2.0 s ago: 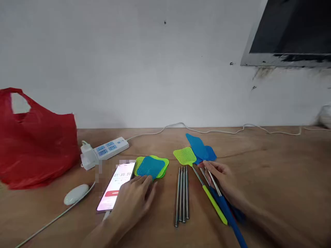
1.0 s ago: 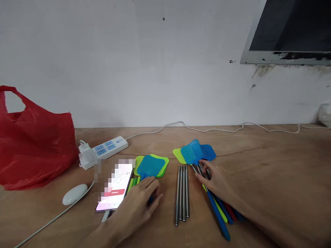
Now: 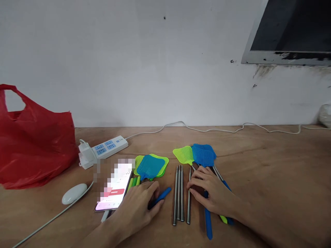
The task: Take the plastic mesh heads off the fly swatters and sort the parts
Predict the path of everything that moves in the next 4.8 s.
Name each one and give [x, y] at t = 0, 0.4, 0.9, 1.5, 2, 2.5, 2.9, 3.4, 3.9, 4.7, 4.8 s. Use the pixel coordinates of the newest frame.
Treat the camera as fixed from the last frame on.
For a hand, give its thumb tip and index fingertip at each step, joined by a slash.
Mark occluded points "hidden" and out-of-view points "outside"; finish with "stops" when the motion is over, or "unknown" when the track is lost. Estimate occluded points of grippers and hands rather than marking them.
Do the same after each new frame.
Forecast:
blue handle grip: [159, 198] [159, 198] [161, 199] [163, 197] [161, 192] [160, 193] [161, 194] [159, 196] [161, 201] [165, 206] [165, 206]
telescopic metal rod: [189, 195] [195, 200] [195, 202] [194, 200] [198, 195] [202, 170] [198, 174] [197, 177] [197, 183] [193, 183] [194, 183]
left hand: [160, 199]/[156, 201] [161, 199]/[157, 205] [162, 201]/[160, 207] [164, 198]/[160, 204] [163, 192]/[164, 193] [160, 193]/[161, 196] [163, 194]/[164, 194] [162, 195]/[158, 199] [164, 200]/[161, 207] [170, 207]/[161, 215] [171, 209]/[161, 217]
right hand: [193, 188]/[187, 191] [191, 191]/[194, 193] [191, 192]/[201, 199] [191, 191]/[200, 198] [195, 185]/[201, 191] [201, 166]/[200, 169] [198, 172]/[195, 173] [196, 178]/[192, 176] [190, 190]/[189, 185] [196, 180]/[192, 181] [195, 180]/[192, 181]

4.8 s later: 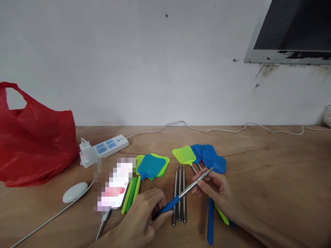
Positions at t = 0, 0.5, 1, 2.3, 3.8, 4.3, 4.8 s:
blue handle grip: [166, 207] [170, 195] [172, 194] [212, 203] [216, 207] [215, 209] [224, 208]
telescopic metal rod: [195, 183] [198, 177] [200, 180] [207, 165] [203, 167] [202, 168] [201, 171]
blue mesh swatter head: [151, 166] [151, 166] [151, 166] [153, 166] [162, 175] [159, 172] [160, 170]
left hand: [172, 209]/[162, 217] [169, 201]/[166, 204] [168, 200]/[169, 204] [155, 183]/[147, 164] [155, 174]/[154, 173] [157, 177]/[152, 161] [153, 173]/[159, 170]
right hand: [197, 180]/[193, 182] [202, 172]/[201, 175] [198, 179]/[196, 181] [206, 161]/[203, 170] [203, 163]/[198, 174] [201, 165]/[197, 177] [201, 167]/[197, 178]

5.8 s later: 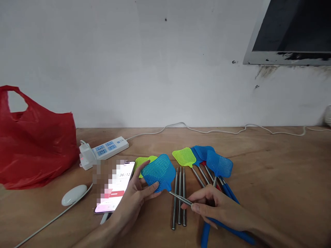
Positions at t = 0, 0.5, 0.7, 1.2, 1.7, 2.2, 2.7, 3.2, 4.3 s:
blue fly swatter: [212, 194] [212, 194] [212, 194] [212, 194] [212, 194] [212, 194] [213, 193] [218, 186] [221, 191]
blue handle grip: [230, 228] [232, 226] [232, 224] [232, 226] [190, 204] [175, 196] [162, 182] [160, 178] [165, 184]
telescopic metal rod: [187, 201] [187, 197] [189, 193] [190, 193] [201, 172] [192, 176] [170, 159] [167, 156] [176, 163]
blue mesh swatter head: [159, 172] [158, 172] [157, 171] [159, 174] [209, 147] [213, 151] [178, 136] [174, 134] [189, 138]
left hand: [160, 180]/[149, 160] [159, 180]/[148, 162] [157, 177]/[146, 165] [159, 182]/[148, 169] [160, 176]/[160, 179] [177, 204]/[173, 217] [171, 189]/[163, 196] [163, 182]/[161, 188] [168, 191]/[164, 198]
right hand: [188, 206]/[180, 213] [190, 201]/[183, 207] [191, 196]/[184, 200] [190, 197]/[183, 206] [200, 169]/[197, 174] [193, 176]/[190, 185] [211, 187]/[211, 187] [215, 175]/[211, 173] [200, 166]/[201, 172]

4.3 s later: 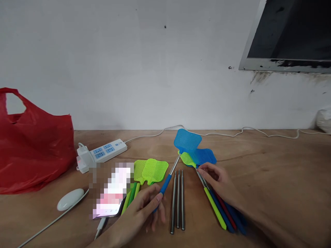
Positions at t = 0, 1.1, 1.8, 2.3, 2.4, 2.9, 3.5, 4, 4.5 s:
blue handle grip: [164, 187] hidden hidden [158, 201] [159, 201] [160, 201] [172, 208] [210, 216] [216, 219]
telescopic metal rod: [175, 165] [185, 196] [183, 192] [189, 181] [189, 180] [185, 185] [191, 185] [200, 178] [201, 181]
blue mesh swatter head: [187, 141] [222, 168] [220, 163] [226, 158] [225, 158] [215, 165] [220, 161] [191, 149] [189, 153]
left hand: [166, 193]/[163, 201] [177, 208]/[166, 226] [174, 204]/[166, 222] [166, 199]/[166, 208] [166, 198]/[166, 206] [167, 202]/[167, 211] [169, 203]/[168, 227] [166, 203]/[164, 216] [165, 203]/[164, 212]
right hand: [199, 169]/[199, 175] [200, 180]/[198, 180] [199, 176]/[197, 177] [216, 160]/[207, 165] [214, 159]/[205, 164] [202, 172]/[192, 177] [198, 177]/[192, 181] [195, 177]/[193, 169] [200, 178]/[195, 167]

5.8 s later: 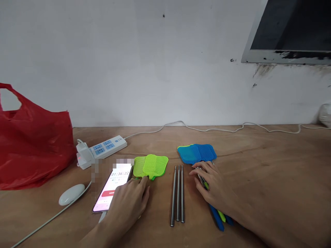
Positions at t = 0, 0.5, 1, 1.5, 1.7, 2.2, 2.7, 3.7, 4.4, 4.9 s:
lime green handle grip: hidden [159, 200] [159, 202] [161, 201] [163, 200] [158, 193] [160, 197] [160, 199] [204, 221] [216, 221]
telescopic metal rod: [183, 194] [182, 194] [192, 200] [197, 198] [198, 199] [205, 175] [195, 173] [187, 185] [205, 176] [206, 178]
lime green mesh swatter head: [156, 165] [156, 165] [156, 165] [156, 165] [156, 165] [156, 165] [156, 165] [156, 165] [157, 173] [159, 189]
left hand: [144, 187]/[145, 188] [162, 203]/[155, 206] [162, 202]/[155, 209] [162, 201]/[157, 210] [165, 201]/[161, 207] [161, 195]/[162, 197] [165, 200]/[166, 202] [165, 203]/[166, 205] [156, 187]/[156, 174] [164, 204]/[159, 172]
right hand: [199, 179]/[191, 178] [190, 193]/[181, 190] [189, 193]/[190, 197] [193, 189]/[201, 196] [195, 191]/[203, 197] [200, 168]/[201, 172] [202, 163]/[197, 167] [192, 179]/[192, 181] [202, 162]/[201, 173] [200, 163]/[201, 175]

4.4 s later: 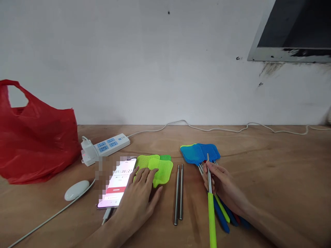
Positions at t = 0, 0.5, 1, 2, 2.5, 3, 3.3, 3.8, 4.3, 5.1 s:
lime green handle grip: [212, 220] [223, 222] [238, 222] [245, 229] [244, 226] [243, 227] [243, 230] [241, 232] [218, 232] [167, 213]
telescopic metal rod: [209, 176] [211, 177] [213, 177] [197, 202] [198, 199] [197, 197] [198, 198] [199, 201] [203, 192] [190, 188]
lime green mesh swatter head: [160, 172] [163, 188] [157, 190] [163, 175] [161, 175] [160, 172] [161, 173] [162, 175] [188, 152] [223, 159]
left hand: [159, 185]/[159, 172] [167, 203]/[162, 171] [160, 180]/[160, 167] [159, 174]/[156, 161] [158, 174]/[153, 162] [157, 173]/[150, 161] [158, 175]/[150, 163] [161, 179]/[151, 164] [153, 168]/[147, 158] [177, 203]/[172, 221]
right hand: [207, 161]/[205, 172] [205, 162]/[206, 174] [205, 161]/[209, 178] [193, 207]/[180, 207] [194, 201]/[183, 206] [191, 195]/[181, 199] [190, 194]/[181, 201] [189, 193]/[181, 204] [195, 173]/[193, 181] [200, 177]/[195, 177]

